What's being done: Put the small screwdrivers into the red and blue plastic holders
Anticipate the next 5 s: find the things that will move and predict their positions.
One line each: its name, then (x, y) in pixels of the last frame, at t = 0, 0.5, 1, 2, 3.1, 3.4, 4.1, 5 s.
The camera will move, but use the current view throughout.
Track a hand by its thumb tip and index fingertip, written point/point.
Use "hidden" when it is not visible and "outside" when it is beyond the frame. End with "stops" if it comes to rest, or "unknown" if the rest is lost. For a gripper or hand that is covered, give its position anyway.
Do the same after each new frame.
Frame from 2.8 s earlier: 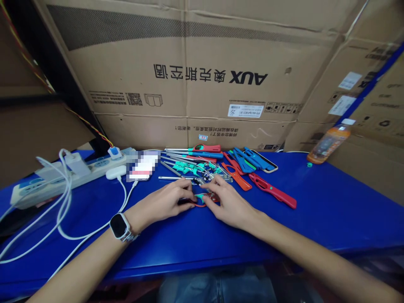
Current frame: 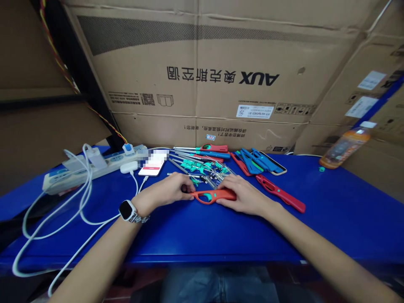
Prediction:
orange-red utility lighter with metal tube: (211, 197) (212, 197) (210, 197) (208, 194) (210, 182) (215, 192) (225, 199) (232, 208)
orange-red plastic casing half: (215, 195) (216, 196) (214, 195) (214, 193) (214, 188) (221, 198) (230, 207) (238, 217)
left hand: (196, 197)/(195, 196) (196, 196)/(194, 195) (193, 196)/(193, 196) (195, 194)/(195, 193) (201, 162)/(197, 172) (207, 162)/(201, 175) (196, 169)/(194, 170) (192, 145)/(191, 156)
right hand: (218, 202)/(218, 193) (218, 202)/(220, 195) (216, 202)/(216, 193) (217, 201)/(217, 195) (218, 185)/(222, 199) (206, 175)/(205, 182) (212, 171)/(205, 176) (213, 179)/(214, 189)

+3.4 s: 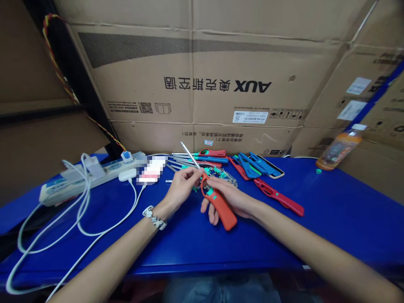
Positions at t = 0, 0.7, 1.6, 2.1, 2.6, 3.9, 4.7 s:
orange-red utility lighter with metal tube: (214, 198) (224, 205) (231, 214) (230, 216) (223, 215) (227, 207) (223, 201)
orange-red plastic casing half: (219, 205) (229, 213) (238, 223) (236, 226) (229, 225) (232, 218) (230, 218)
small teal collar: hidden hidden (188, 160) (194, 160) (191, 160) (209, 170) (214, 175)
left hand: (205, 169)/(200, 181) (195, 175)/(192, 176) (190, 152)/(190, 163) (197, 155)/(200, 161) (192, 154)/(195, 160) (210, 167)/(211, 174) (221, 174)/(219, 182)
right hand: (204, 182)/(204, 188) (211, 177)/(204, 182) (211, 185)/(212, 195) (209, 184)/(210, 194) (203, 184)/(205, 195) (216, 184)/(211, 181) (204, 186)/(212, 161)

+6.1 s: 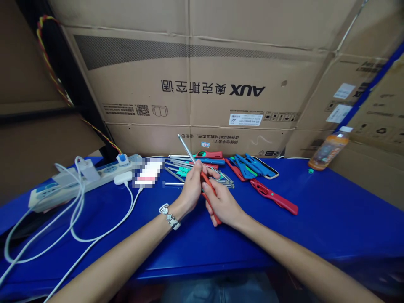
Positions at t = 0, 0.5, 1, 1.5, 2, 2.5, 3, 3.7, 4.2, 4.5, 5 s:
orange-red utility lighter with metal tube: (206, 183) (208, 183) (200, 193) (199, 204) (195, 209) stops
orange-red plastic casing half: (210, 194) (215, 189) (208, 194) (206, 203) (203, 208) stops
small teal collar: hidden (195, 165) (188, 182) (180, 198) (172, 216) (171, 216) (171, 216) (171, 216) (171, 216) hidden hidden
small purple-handled screwdriver: hidden (228, 214) (228, 214) (222, 203) (226, 188) (197, 170) (193, 176) (204, 174) (219, 173) stops
left hand: (202, 158)/(206, 175) (186, 153)/(192, 162) (207, 201)/(209, 190) (201, 214)/(195, 204) (202, 206)/(196, 198) (184, 175)/(179, 181) (182, 179)/(181, 184) (183, 182)/(188, 182) (206, 188)/(204, 188) (206, 189)/(205, 191) (208, 187)/(204, 194)
right hand: (202, 184)/(201, 193) (215, 179)/(209, 189) (208, 199)/(210, 189) (215, 190)/(221, 195) (219, 178)/(223, 180) (192, 167)/(193, 173) (186, 176)/(187, 182) (199, 171)/(197, 177) (218, 168)/(215, 174) (216, 170)/(213, 176) (214, 172)/(213, 177)

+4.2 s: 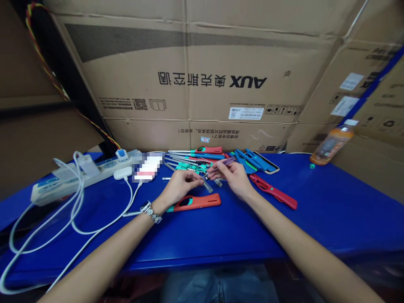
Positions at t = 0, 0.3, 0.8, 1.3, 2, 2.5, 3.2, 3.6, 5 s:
orange-red utility lighter with metal tube: (192, 203) (192, 203) (192, 203) (198, 202) stops
orange-red plastic casing half: (199, 202) (199, 202) (199, 202) (206, 201) (207, 197) (207, 196) (211, 199) (210, 200) (206, 197)
small purple-handled screwdriver: (218, 167) (219, 166) (219, 167) (229, 163) (226, 167) (225, 168) (226, 168) (225, 170) (222, 175)
left hand: (205, 182)/(203, 183) (204, 183)/(204, 186) (207, 181)/(203, 188) (218, 196)/(214, 188) (215, 202)/(213, 196) (217, 202)/(214, 197) (219, 192)/(214, 196) (217, 195)/(216, 198) (216, 198)/(216, 198)
right hand: (216, 162)/(213, 168) (214, 164)/(212, 171) (212, 166)/(211, 172) (221, 159)/(222, 169) (219, 163)/(219, 173) (217, 164)/(219, 175) (217, 165)/(219, 175) (218, 167)/(219, 177) (213, 174)/(215, 183)

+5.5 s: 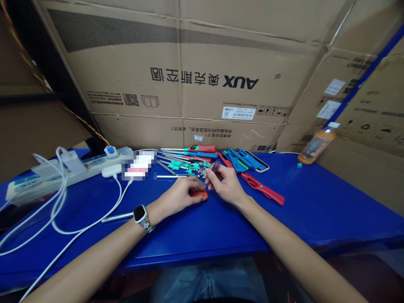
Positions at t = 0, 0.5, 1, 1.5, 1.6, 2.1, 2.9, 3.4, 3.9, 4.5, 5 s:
orange-red utility lighter with metal tube: (190, 198) (190, 198) (183, 199) (183, 199) (183, 199) (183, 199) (188, 195) (187, 195) (188, 194) (188, 190) (182, 191)
orange-red plastic casing half: (198, 195) (198, 195) (189, 198) (189, 198) (189, 198) (189, 198) (196, 193) (195, 192) (196, 193) (195, 189) (188, 190)
small purple-handled screwdriver: (213, 173) (211, 172) (207, 169) (209, 166) (210, 167) (209, 167) (208, 169) (208, 168) (211, 167) (208, 163) (206, 158)
left hand: (208, 197)/(208, 196) (209, 197)/(209, 195) (201, 179)/(203, 173) (216, 160)/(215, 163) (213, 160)/(215, 163) (215, 161)/(216, 163) (203, 199)/(200, 193) (202, 198)/(199, 193) (202, 197)/(204, 192) (201, 193)/(201, 189) (206, 156)/(203, 157)
right hand: (204, 171)/(207, 180) (203, 172)/(206, 180) (200, 172)/(203, 178) (203, 172)/(200, 170) (206, 172)/(202, 172) (203, 173)/(202, 168) (207, 161)/(208, 161) (205, 159)/(210, 159) (207, 161)/(217, 160) (201, 154)/(211, 156) (200, 157)/(213, 158)

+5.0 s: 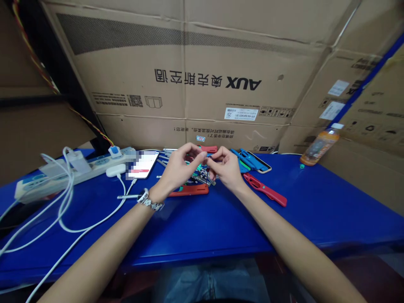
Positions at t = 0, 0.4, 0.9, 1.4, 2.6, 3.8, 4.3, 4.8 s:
orange-red utility lighter with metal tube: (185, 191) (185, 191) (185, 191) (185, 191) (190, 190) (189, 190) (196, 186) (203, 146)
orange-red plastic casing half: (190, 190) (190, 190) (190, 190) (190, 190) (197, 189) (195, 189) (203, 186) (207, 146)
small purple-handled screwdriver: (209, 158) (213, 159) (213, 163) (213, 162) (208, 163) (219, 162) (220, 185) (218, 185)
left hand: (209, 156)/(206, 158) (214, 155)/(213, 153) (218, 157)/(213, 157) (213, 158)/(214, 155) (204, 193)/(205, 188) (199, 197)/(198, 187) (203, 190)/(204, 186) (203, 151)/(207, 145)
right hand: (203, 158)/(216, 159) (207, 162)/(214, 156) (202, 168)/(212, 165) (205, 168)/(204, 169) (207, 158)/(207, 159) (214, 164)/(214, 168) (213, 175)/(215, 175) (211, 146)/(208, 145)

